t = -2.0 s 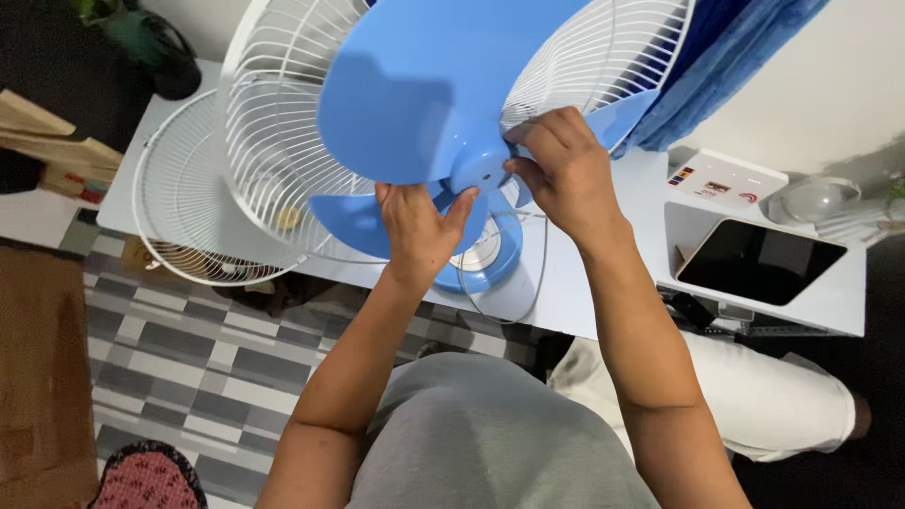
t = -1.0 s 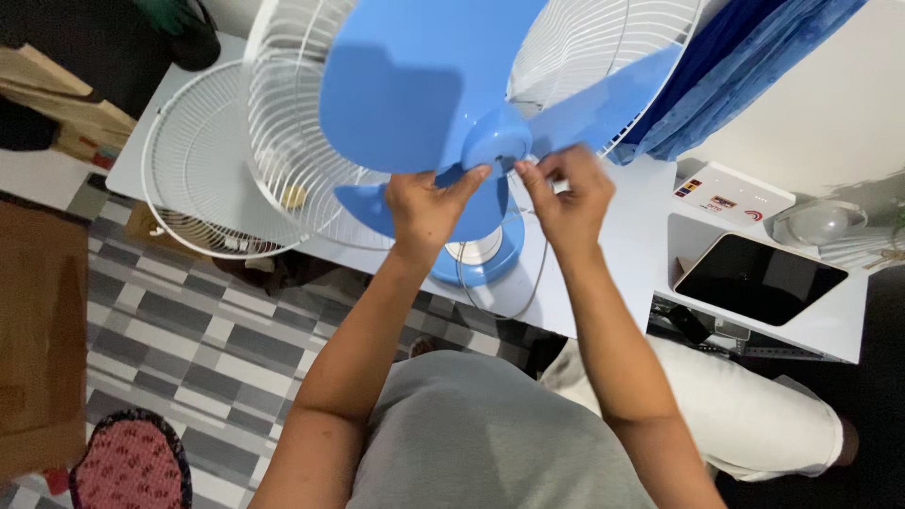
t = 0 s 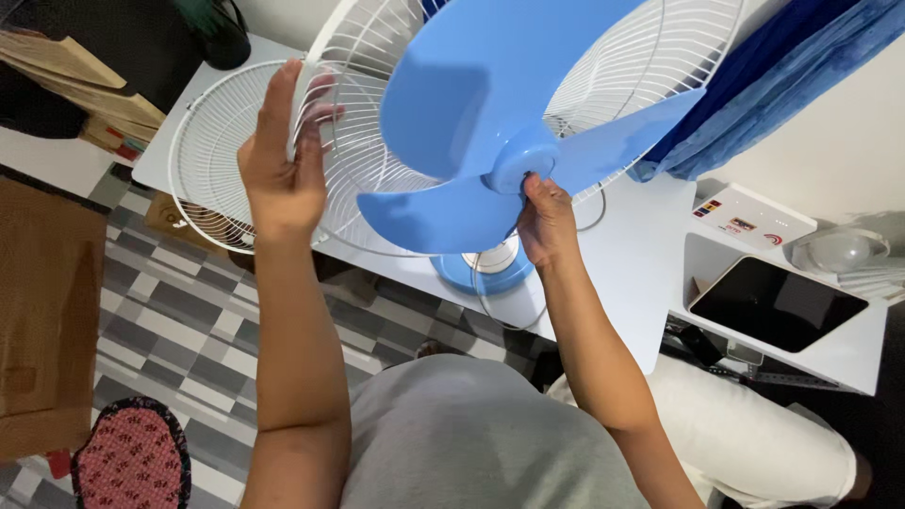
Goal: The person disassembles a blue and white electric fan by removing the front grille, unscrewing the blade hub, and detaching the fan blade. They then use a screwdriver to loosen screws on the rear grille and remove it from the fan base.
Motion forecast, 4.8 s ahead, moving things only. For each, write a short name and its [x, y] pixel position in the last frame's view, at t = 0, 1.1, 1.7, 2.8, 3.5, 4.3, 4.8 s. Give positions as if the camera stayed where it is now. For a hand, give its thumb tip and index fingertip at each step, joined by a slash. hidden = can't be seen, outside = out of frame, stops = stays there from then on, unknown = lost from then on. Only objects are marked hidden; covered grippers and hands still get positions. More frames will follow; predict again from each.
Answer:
blue three-blade fan propeller: [516, 148] [416, 226] [245, 207] [299, 170] stops
blue and white fan with rear wire grille: [502, 113] [449, 117] [449, 117] [449, 117] [449, 117] [509, 122] [511, 123]
white plastic grille lock nut: hidden [462, 89] [462, 89] [462, 89] [462, 89] [518, 124] [512, 129]
left hand: [317, 118]/[286, 61] [208, 214]/[251, 175] [51, 285]/[53, 270] [264, 255]/[276, 216] [398, 266]/[397, 252] [353, 204]/[308, 176] [347, 197]/[300, 170]
right hand: [536, 177]/[519, 164] [444, 259]/[450, 240] [251, 230]/[270, 237] [355, 206]/[357, 205] [502, 221]/[521, 206] [502, 139]/[545, 116] [498, 148]/[529, 119]

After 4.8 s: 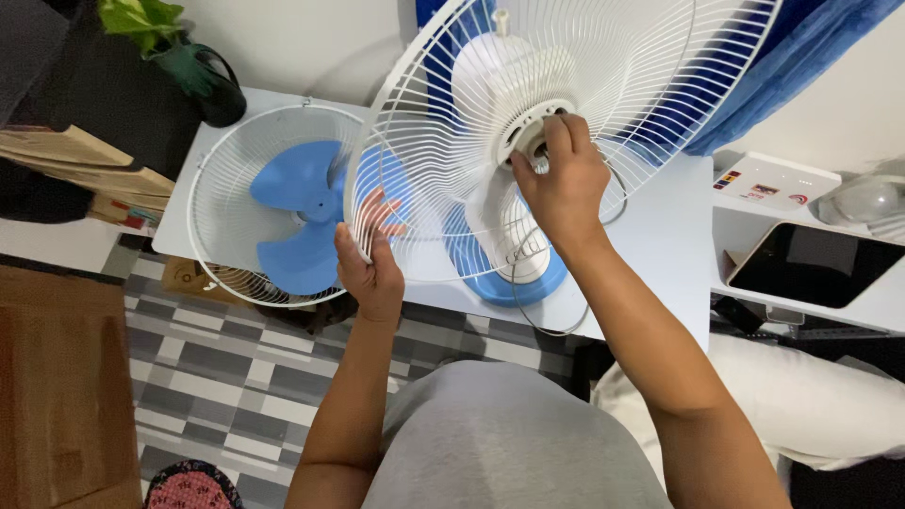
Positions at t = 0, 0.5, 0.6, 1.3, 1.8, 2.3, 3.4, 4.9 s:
blue and white fan with rear wire grille: [529, 130] [530, 130] [529, 130] [522, 130] [524, 131] [514, 142] [520, 143] [521, 141]
white plastic grille lock nut: [534, 139] [534, 139] [536, 137] [524, 144] [532, 147] [539, 156] [522, 161] [520, 160]
left hand: [376, 231]/[331, 216] [379, 233]/[337, 218] [380, 234]/[334, 219] [369, 241]/[357, 208] [371, 251]/[316, 219] [479, 230]/[468, 221] [538, 151]/[504, 163] [554, 168]/[499, 160]
right hand: [517, 156]/[545, 122] [519, 157]/[544, 117] [522, 157]/[557, 114] [496, 157]/[543, 128] [506, 171]/[557, 133] [682, 91]/[768, 66] [722, 124]/[705, 122] [721, 123]/[702, 125]

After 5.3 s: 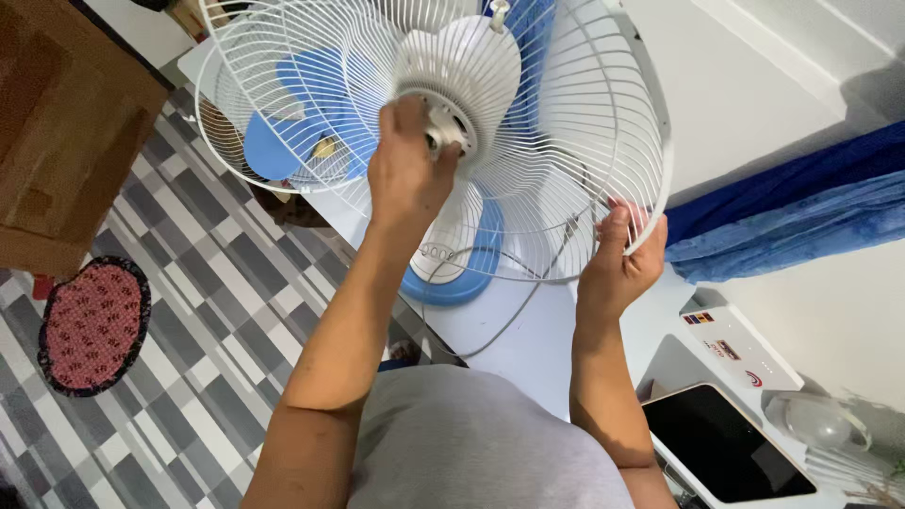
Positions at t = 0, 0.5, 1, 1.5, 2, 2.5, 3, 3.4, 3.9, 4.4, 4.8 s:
blue and white fan with rear wire grille: [445, 119] [444, 109] [441, 113] [428, 126] [418, 121] [424, 121] [434, 102] [466, 127] [472, 125] [473, 116] [477, 130]
white plastic grille lock nut: [437, 134] [438, 129] [423, 124] [419, 140] [409, 136] [414, 134] [427, 123] [443, 131] [448, 124] [455, 119] [459, 131]
left hand: [458, 145]/[419, 97] [450, 155]/[427, 108] [442, 144]/[444, 118] [443, 186]/[387, 147] [414, 151]/[391, 127] [451, 137]/[401, 128] [405, 149]/[385, 116] [315, 104]/[316, 69] [318, 109]/[336, 86] [311, 113]/[329, 91] [318, 117]/[334, 91]
right hand: [620, 207]/[609, 205] [610, 208]/[602, 209] [606, 206]/[604, 217] [610, 205]/[602, 201] [605, 209]/[636, 199] [636, 213]/[651, 198] [496, 210]/[554, 215] [451, 156]/[485, 138] [454, 134]/[496, 138] [452, 131]/[501, 138] [466, 167]/[501, 143]

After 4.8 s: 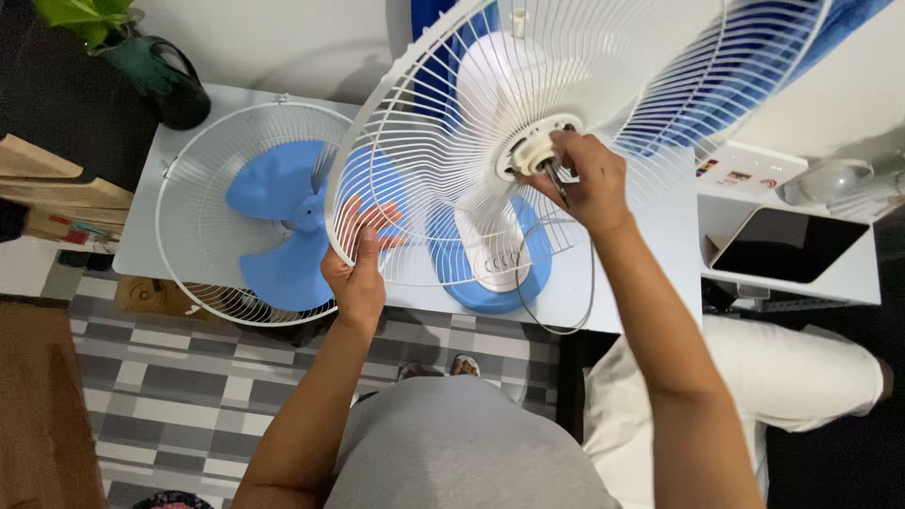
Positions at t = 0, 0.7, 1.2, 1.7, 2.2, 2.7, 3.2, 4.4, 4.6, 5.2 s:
blue and white fan with rear wire grille: [532, 141] [535, 140] [539, 150] [543, 154] [537, 147] [539, 126] [545, 124] [544, 126] [542, 132] [537, 128]
white plastic grille lock nut: [537, 154] [541, 154] [545, 163] [550, 169] [545, 161] [553, 141] [557, 136] [556, 137] [554, 143] [548, 140]
left hand: [369, 230]/[359, 197] [369, 234]/[359, 201] [370, 227]/[366, 196] [370, 225]/[365, 195] [376, 244]/[372, 212] [397, 248]/[394, 209] [405, 254]/[395, 213] [397, 246]/[397, 210] [401, 246]/[395, 212] [380, 233]/[378, 198]
right hand: [522, 178]/[555, 137] [501, 168]/[561, 145] [546, 187]/[569, 145] [556, 185]/[572, 151] [505, 201]/[567, 150] [513, 152]/[573, 125] [525, 152]/[580, 130] [527, 141]/[572, 133] [511, 175]/[584, 123] [512, 149]/[566, 121]

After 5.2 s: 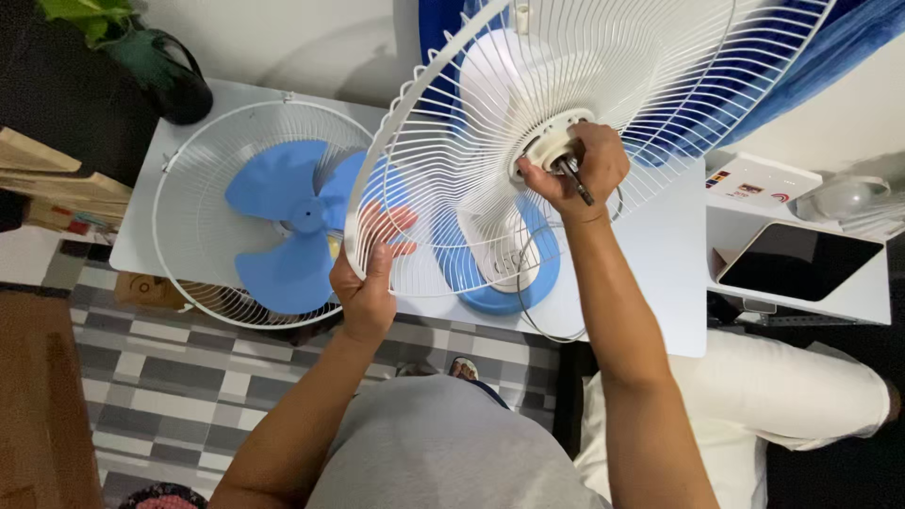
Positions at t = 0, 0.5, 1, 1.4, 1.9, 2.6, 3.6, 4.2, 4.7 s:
blue and white fan with rear wire grille: [543, 139] [537, 140] [537, 131] [517, 139] [518, 152] [517, 148] [507, 151] [500, 152] [501, 159]
white plastic grille lock nut: [554, 151] [550, 151] [548, 146] [519, 156] [506, 169] [477, 163] stops
left hand: [380, 243]/[379, 207] [377, 246]/[375, 209] [545, 272]/[519, 228] [583, 186]/[516, 155] [550, 159]/[505, 152] [534, 153]/[492, 177] [529, 150]/[480, 159] [528, 166]/[491, 201] [524, 168]/[486, 211]
right hand: [517, 159]/[573, 132] [511, 170]/[572, 135] [588, 169]/[616, 146] [708, 103]/[793, 73] [760, 90]/[742, 63] [760, 130]/[731, 99] [750, 119]/[726, 90] stops

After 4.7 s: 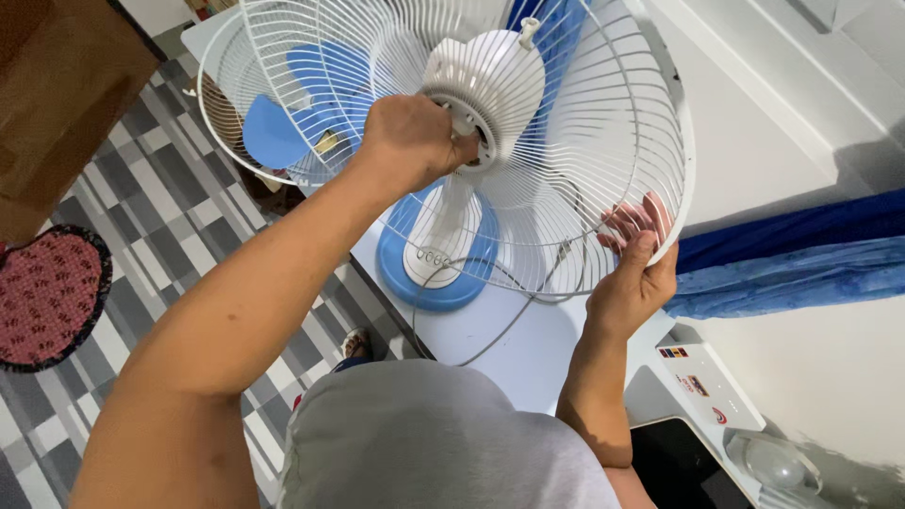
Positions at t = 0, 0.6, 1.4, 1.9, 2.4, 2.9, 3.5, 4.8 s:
left hand: [476, 139]/[428, 151] [475, 136]/[460, 145] [472, 136]/[460, 101] [474, 149]/[436, 108] [481, 156]/[440, 108] [483, 160]/[441, 112] [475, 143]/[434, 101] [430, 111]/[433, 168]
right hand: [649, 231]/[654, 199] [649, 231]/[653, 198] [625, 240]/[635, 211] [634, 237]/[639, 206] [654, 222]/[652, 198] [651, 221]/[651, 196] [639, 223]/[644, 195] [641, 225]/[642, 198]

